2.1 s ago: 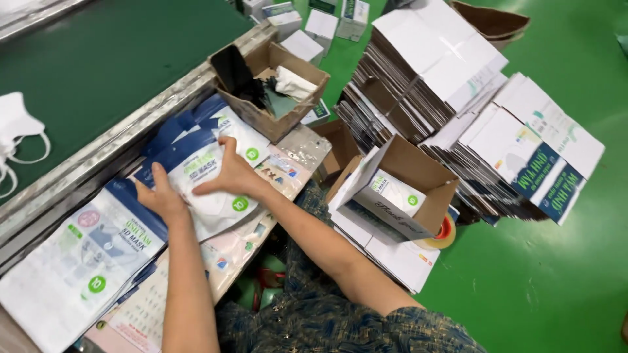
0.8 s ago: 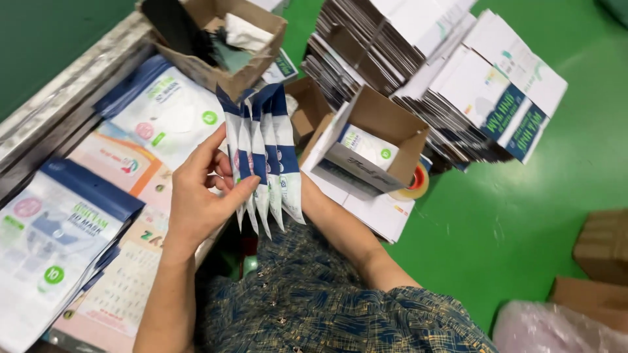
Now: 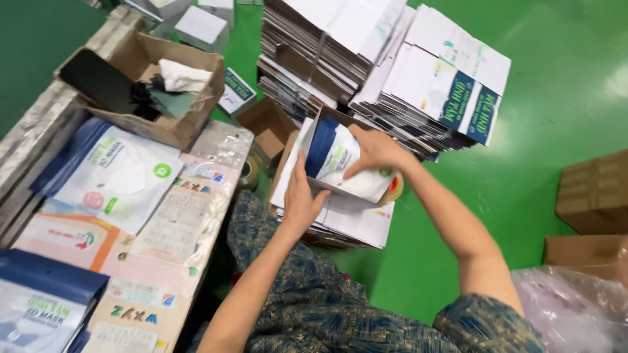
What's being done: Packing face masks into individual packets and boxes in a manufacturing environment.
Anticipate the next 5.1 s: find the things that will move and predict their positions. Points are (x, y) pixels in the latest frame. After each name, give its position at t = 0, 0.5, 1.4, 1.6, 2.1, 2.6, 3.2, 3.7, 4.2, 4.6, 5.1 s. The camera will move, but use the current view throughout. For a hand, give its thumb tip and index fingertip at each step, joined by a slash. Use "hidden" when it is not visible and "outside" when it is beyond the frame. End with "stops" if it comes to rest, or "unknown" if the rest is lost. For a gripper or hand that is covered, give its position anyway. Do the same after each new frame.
bunch of filled mask packets: (345, 162) (338, 150) (351, 164) stops
stack of white masks: hidden hidden outside outside outside outside (120, 264) (134, 281) (280, 230) (133, 291) (178, 297)
left hand: (328, 190)/(296, 150) (156, 206)/(95, 169) outside outside outside outside (113, 306)/(97, 281) (130, 300)/(117, 267) (120, 322)/(117, 290) (169, 314)/(133, 288) (186, 303)/(114, 304)
right hand: (346, 170)/(349, 129) (348, 155)/(354, 133) (157, 285)/(138, 286) (163, 274)/(145, 275) (124, 266)/(110, 261) (131, 271)/(116, 263) (152, 176)/(140, 176) (160, 265)/(147, 249) (225, 194)/(209, 170) (162, 281)/(175, 219) (182, 288)/(176, 272)

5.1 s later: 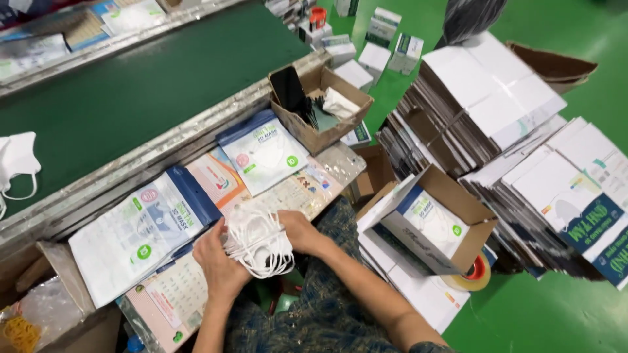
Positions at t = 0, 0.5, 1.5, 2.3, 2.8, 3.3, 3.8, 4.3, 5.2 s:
stack of white masks: (258, 240) (253, 231) (282, 196) (266, 184) (285, 216) hidden hidden hidden hidden
blue and white mask packet: (144, 233) (144, 233) (134, 230) (235, 215) (276, 223) (275, 228) (267, 238) (250, 145) (261, 158)
stack of white masks: hidden hidden hidden hidden hidden hidden hidden outside (207, 185)
left hand: (261, 247)/(222, 219) (271, 240)/(230, 202) (187, 184)/(175, 185) (223, 197)/(219, 189) (277, 223)/(267, 198) (277, 225)/(273, 212) (257, 222)/(257, 223) (167, 167)/(122, 141) (203, 196)/(201, 181)
right hand: (263, 236)/(264, 223) (264, 229)/(260, 199) (274, 215)/(278, 198) (263, 199)/(261, 186) (297, 221)/(286, 216) (290, 227)/(280, 221) (279, 223)/(283, 203) (264, 167)/(272, 126) (232, 182)/(229, 134)

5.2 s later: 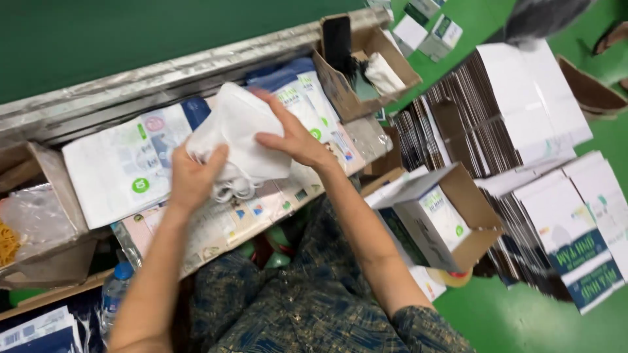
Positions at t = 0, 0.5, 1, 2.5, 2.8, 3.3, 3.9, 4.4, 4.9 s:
stack of white masks: (238, 140) (296, 161) (259, 207) (301, 176) (295, 176) (296, 199) (291, 188) hidden hidden
blue and white mask packet: (132, 165) (132, 165) (132, 165) (151, 175) (154, 175) (269, 194) (276, 210) (285, 209) (282, 199)
left hand: (223, 149)/(221, 133) (256, 217)/(258, 183) (260, 224)/(224, 185) (199, 138)/(193, 140) (208, 148)/(204, 148) (271, 178)/(253, 141) (284, 209)/(282, 186) (290, 204)/(289, 190) (288, 189)/(288, 182)
right hand: (261, 142)/(265, 88) (304, 165)/(310, 148) (264, 215)/(266, 185) (281, 199)/(285, 171) (278, 201)/(280, 171) (290, 188)/(297, 165) (301, 210)/(298, 198) (305, 208)/(302, 191) (297, 189)/(305, 184)

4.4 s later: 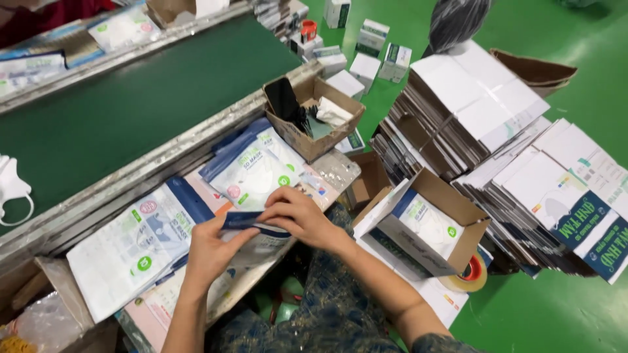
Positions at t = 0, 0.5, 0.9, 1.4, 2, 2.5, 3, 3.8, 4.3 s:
blue and white mask packet: (253, 238) (248, 230) (247, 219) (223, 161) (235, 172) stops
stack of white masks: (10, 186) (10, 186) (10, 186) (10, 186) (148, 147) (258, 203) (228, 249) (251, 235) (269, 208)
left hand: (256, 232)/(253, 220) (249, 219)/(248, 212) (243, 210)/(242, 204) (161, 145)/(111, 107) (147, 159)/(147, 152) (190, 250)/(209, 224) (244, 264)/(222, 238) (235, 228)/(238, 215) (176, 196)/(173, 196)
right hand: (268, 232)/(262, 218) (259, 217)/(265, 211) (252, 208)/(258, 204) (228, 176)/(246, 131) (234, 169)/(239, 128) (290, 195)/(287, 184) (250, 245)/(258, 195) (254, 248)/(250, 226) (264, 232)/(266, 208)

